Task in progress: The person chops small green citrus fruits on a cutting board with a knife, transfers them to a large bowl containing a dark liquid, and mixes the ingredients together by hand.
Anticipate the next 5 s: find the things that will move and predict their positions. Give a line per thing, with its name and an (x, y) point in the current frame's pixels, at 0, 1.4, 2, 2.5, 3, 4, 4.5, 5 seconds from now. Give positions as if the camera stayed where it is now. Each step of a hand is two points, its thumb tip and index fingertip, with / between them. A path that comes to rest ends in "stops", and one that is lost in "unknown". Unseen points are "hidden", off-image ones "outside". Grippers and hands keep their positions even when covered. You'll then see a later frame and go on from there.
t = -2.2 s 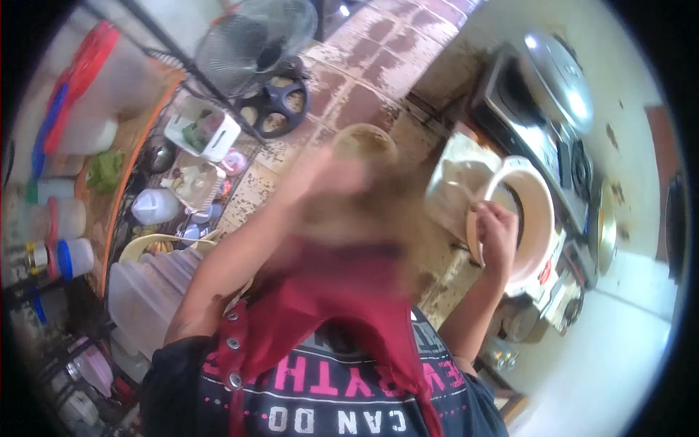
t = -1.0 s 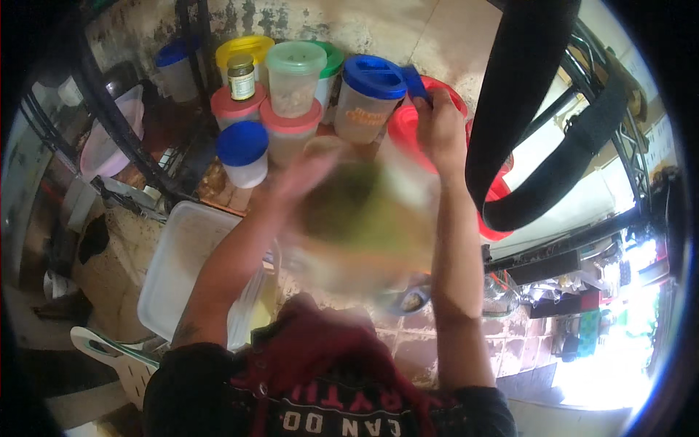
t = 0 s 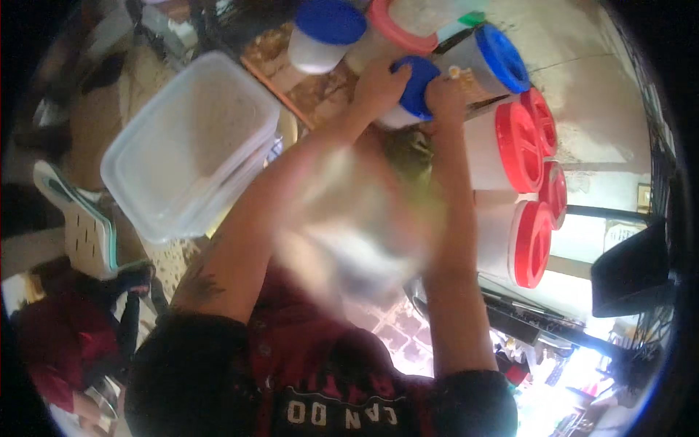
clear plastic seasoning container: (400, 111) hidden (417, 114) hidden hidden hidden hidden hidden
round blue lid: (416, 85) hidden (461, 121) hidden hidden hidden hidden hidden

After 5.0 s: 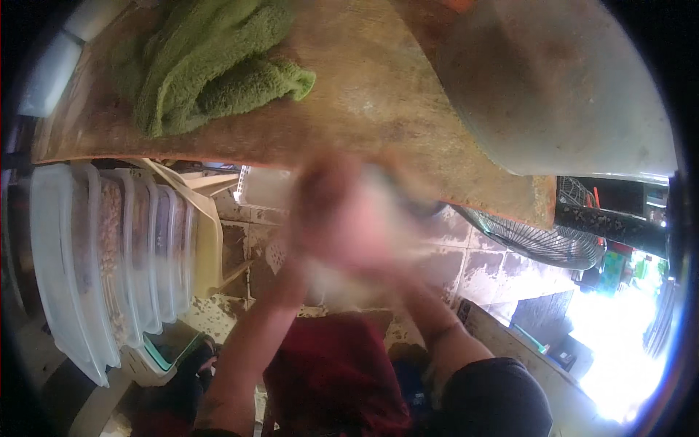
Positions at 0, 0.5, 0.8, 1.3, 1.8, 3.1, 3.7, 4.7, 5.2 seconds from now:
left hand: (308, 191)/(329, 186) (301, 211)/(309, 218) (307, 208)/(314, 219) (348, 203)/(341, 202) (330, 192)/(336, 201) outside outside outside outside
right hand: (329, 208)/(328, 186) (354, 185)/(353, 169) (358, 189)/(357, 174) (375, 184)/(370, 176) (401, 165)/(387, 160) outside outside outside outside

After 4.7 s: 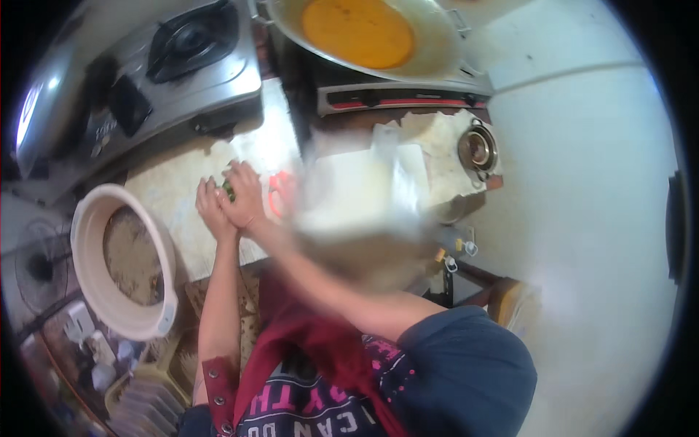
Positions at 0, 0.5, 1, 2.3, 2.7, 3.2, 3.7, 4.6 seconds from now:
steel cleaver knife: (391, 173) (391, 173) (385, 160) (396, 196) (361, 175) (362, 183) (375, 183) (384, 195)
handful of small green citrus fruits: hidden hidden hidden hidden hidden (228, 210) (359, 198) (356, 201)
left hand: (225, 190)/(214, 178) (233, 189)/(221, 174) (226, 220)/(211, 208) (361, 202)/(359, 194) (332, 200)/(327, 190) (243, 208)/(228, 203) (358, 204)/(355, 193) (355, 203)/(357, 195)
right hand: (222, 192)/(227, 172) (231, 189)/(235, 164) (375, 199)/(395, 184) (420, 232)/(419, 225) (384, 213)/(384, 208) (383, 208)/(385, 207) (393, 213)/(396, 212) (406, 231)/(405, 229)

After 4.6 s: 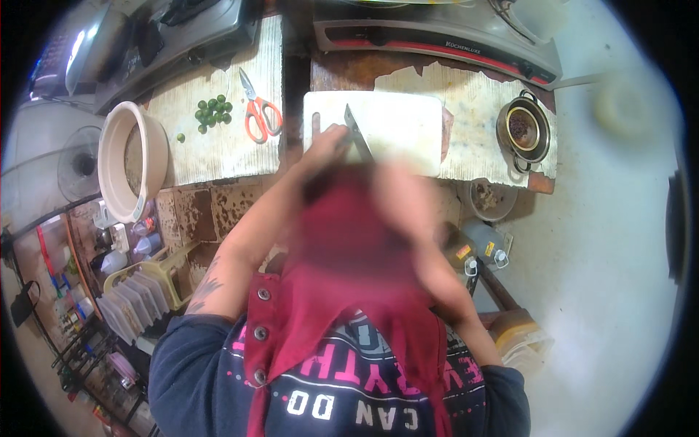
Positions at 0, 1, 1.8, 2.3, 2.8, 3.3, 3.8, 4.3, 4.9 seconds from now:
steel cleaver knife: (358, 134) (355, 123) (356, 124) (350, 136) (344, 127) (349, 119) stops
handful of small green citrus fruits: hidden (265, 128) (311, 139) (337, 146) (337, 146) hidden hidden hidden hidden
left hand: (345, 144)/(347, 136) (254, 109)/(257, 112) (298, 142)/(297, 131) (341, 146)/(340, 138) (341, 145)/(341, 138) (312, 120)/(315, 117) (212, 124)/(207, 118) (218, 125)/(213, 120) (200, 113)/(199, 117)
right hand: (385, 185)/(386, 184) (372, 160)/(378, 161) (372, 161)/(378, 161) (378, 189)/(379, 185) (368, 181)/(370, 177) (361, 157)/(368, 158) stops

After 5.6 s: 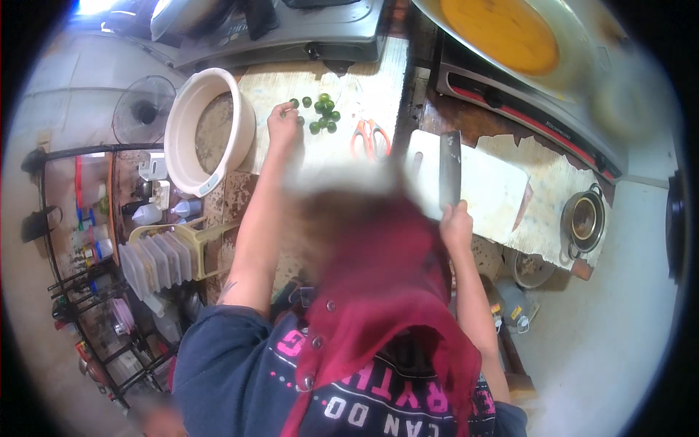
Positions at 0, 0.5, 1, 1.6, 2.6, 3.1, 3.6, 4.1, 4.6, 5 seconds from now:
steel cleaver knife: (450, 169) (450, 169) (450, 161) (464, 178) (457, 167) (455, 168) (453, 166) (463, 175) (452, 176) (447, 161)
handful of small green citrus fruits: (298, 119) (351, 124) (425, 139) (430, 177) (408, 143) hidden hidden hidden hidden hidden
left hand: (299, 107)/(300, 102) (381, 103)/(377, 92) (419, 140)/(429, 129) (433, 181)/(435, 174) (396, 131)/(409, 131) (319, 110)/(317, 98) (351, 127)/(348, 113) (432, 186)/(433, 178) (424, 183)/(424, 175) (438, 187)/(440, 178)
right hand: (450, 207)/(457, 210) (449, 209)/(455, 211) (451, 208)/(457, 210) (471, 234)/(474, 231) (455, 206)/(460, 207) (455, 207)/(461, 208) (455, 205)/(460, 205) (470, 229)/(474, 230) (469, 240)/(471, 234) (453, 208)/(456, 206)

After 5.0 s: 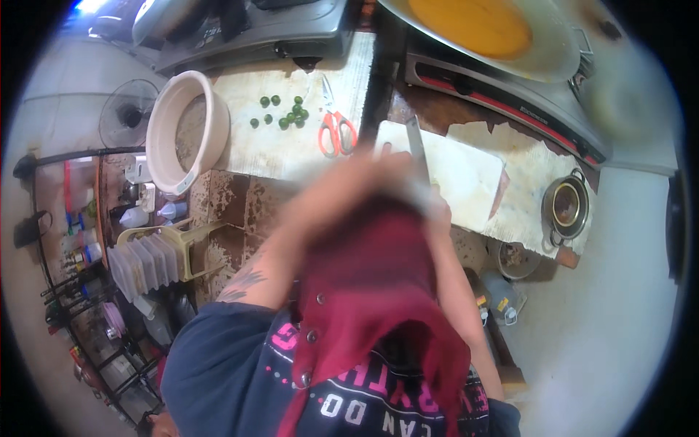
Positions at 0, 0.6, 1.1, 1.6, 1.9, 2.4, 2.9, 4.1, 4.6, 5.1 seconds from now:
steel cleaver knife: (417, 151) (424, 157) (425, 156) (427, 167) (426, 170) (426, 172) (414, 177) (454, 189) (454, 189) hidden
handful of small green citrus fruits: hidden (282, 115) (286, 123) (363, 153) (402, 172) (396, 175) (393, 175) hidden hidden (180, 142)
left hand: (409, 176)/(410, 167) (289, 117)/(283, 109) (302, 128)/(301, 119) (410, 177)/(408, 166) (405, 178)/(408, 164) (397, 177)/(402, 168) (397, 179)/(394, 170) (391, 172)/(389, 167) (176, 142)/(180, 138) (174, 132)/(179, 129)
right hand: (425, 197)/(429, 195) (427, 195)/(434, 195) (426, 195)/(434, 195) (435, 212)/(441, 214) (434, 219)/(440, 220) (437, 221)/(441, 223) (435, 234)/(436, 229) (391, 179)/(389, 161) (218, 128)/(218, 119) (211, 116)/(215, 117)

